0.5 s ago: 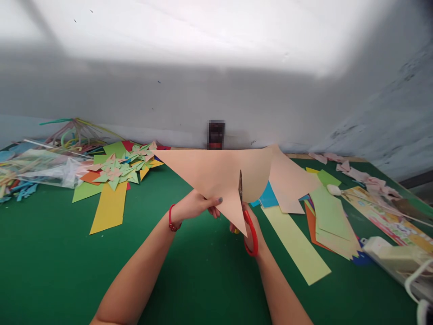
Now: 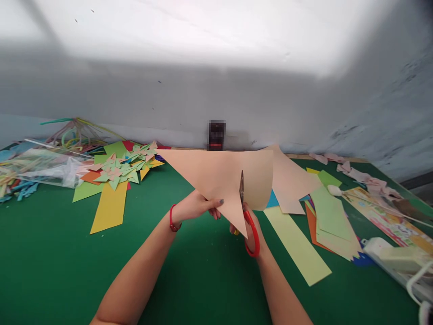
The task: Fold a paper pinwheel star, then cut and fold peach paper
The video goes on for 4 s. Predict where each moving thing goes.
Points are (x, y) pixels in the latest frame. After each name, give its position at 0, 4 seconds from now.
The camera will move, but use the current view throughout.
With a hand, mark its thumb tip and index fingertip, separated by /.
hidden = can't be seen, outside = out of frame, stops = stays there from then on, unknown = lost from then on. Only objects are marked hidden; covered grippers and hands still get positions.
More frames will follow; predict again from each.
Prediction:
peach paper square: (216, 178) (222, 187)
left hand: (226, 202)/(222, 212) (223, 195)/(221, 197)

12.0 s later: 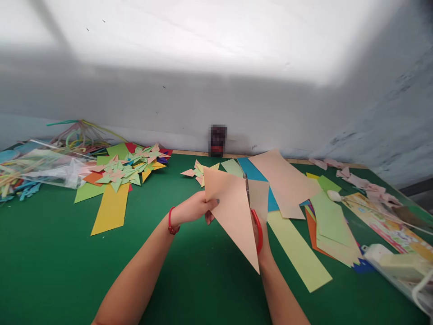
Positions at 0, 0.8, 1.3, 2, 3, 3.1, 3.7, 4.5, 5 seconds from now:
peach paper square: (233, 204) (231, 202) (232, 203) (229, 201) (228, 215) stops
red and yellow scissors: (253, 215) (263, 208) (267, 206) (273, 224) stops
peach paper strip: (260, 202) (277, 207) (285, 209) (283, 201) stops
left hand: (223, 201)/(217, 212) (221, 199)/(216, 209) (222, 201)/(217, 210) (223, 204)/(221, 213) (190, 199)/(191, 196) (191, 200)/(191, 196) (198, 206)/(199, 202) (202, 212)/(203, 214) (202, 210)/(205, 220)

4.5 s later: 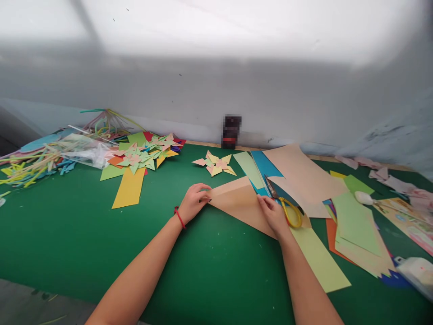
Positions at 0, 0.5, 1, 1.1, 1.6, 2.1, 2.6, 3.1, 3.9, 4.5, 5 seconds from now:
peach paper square: (240, 202) (240, 205) (240, 212) (239, 212) (234, 202) (236, 200) (235, 195) (230, 197) (232, 199) (232, 199) (230, 203)
left hand: (210, 199)/(211, 201) (210, 196)/(213, 207) (212, 201)/(217, 199) (209, 199)/(216, 196) (205, 195)/(209, 190) (205, 193)/(209, 189) (203, 189)/(202, 181) (202, 187)/(207, 184) (207, 190)/(213, 188) (211, 193)/(213, 190) (214, 201)/(212, 192)
right hand: (259, 198)/(254, 202) (255, 202)/(253, 201) (261, 198)/(261, 197) (261, 199)/(261, 197) (267, 199)/(269, 197) (271, 196)/(270, 188) (266, 198)/(265, 195) (262, 197)/(261, 196) (251, 200)/(249, 201) (252, 201)/(254, 198) (249, 203)/(248, 203)

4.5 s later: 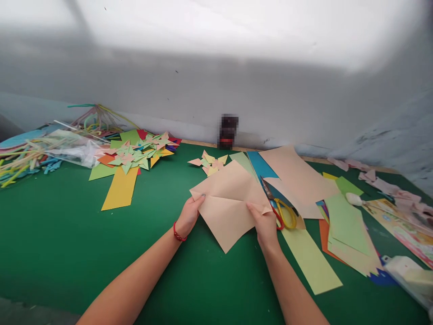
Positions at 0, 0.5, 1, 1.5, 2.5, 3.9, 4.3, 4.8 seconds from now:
peach paper square: (229, 201) (226, 205) (226, 200) (226, 206) (222, 209) stops
left hand: (207, 195)/(209, 192) (210, 203)/(208, 193) (202, 191)/(206, 194) (195, 191)/(191, 176) (217, 223)/(222, 205) (208, 239)/(219, 222) (209, 222)/(217, 209) (212, 231)/(223, 217)
right hand: (248, 203)/(250, 199) (245, 205)/(244, 205) (256, 200)/(249, 200) (250, 200)/(251, 200) (235, 212)/(230, 202) (237, 231)/(229, 226) (234, 223)/(235, 232) (233, 224)/(235, 231)

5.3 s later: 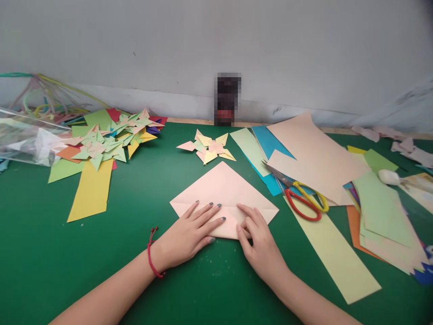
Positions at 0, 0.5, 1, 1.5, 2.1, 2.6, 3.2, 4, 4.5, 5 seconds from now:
left hand: (213, 239)/(227, 220) (212, 237)/(227, 220) (213, 237)/(227, 220) (212, 238)/(227, 220) (228, 277)/(231, 233) (229, 282)/(232, 234) (228, 283)/(235, 239) (214, 254)/(215, 238) (208, 234)/(208, 235) (194, 236)/(206, 238)
right hand: (241, 228)/(240, 233) (240, 228)/(238, 232) (239, 229)/(229, 212) (239, 230)/(226, 211) (237, 229)/(227, 212) (233, 231)/(227, 211) (254, 238)/(234, 217) (255, 241)/(231, 220) stops

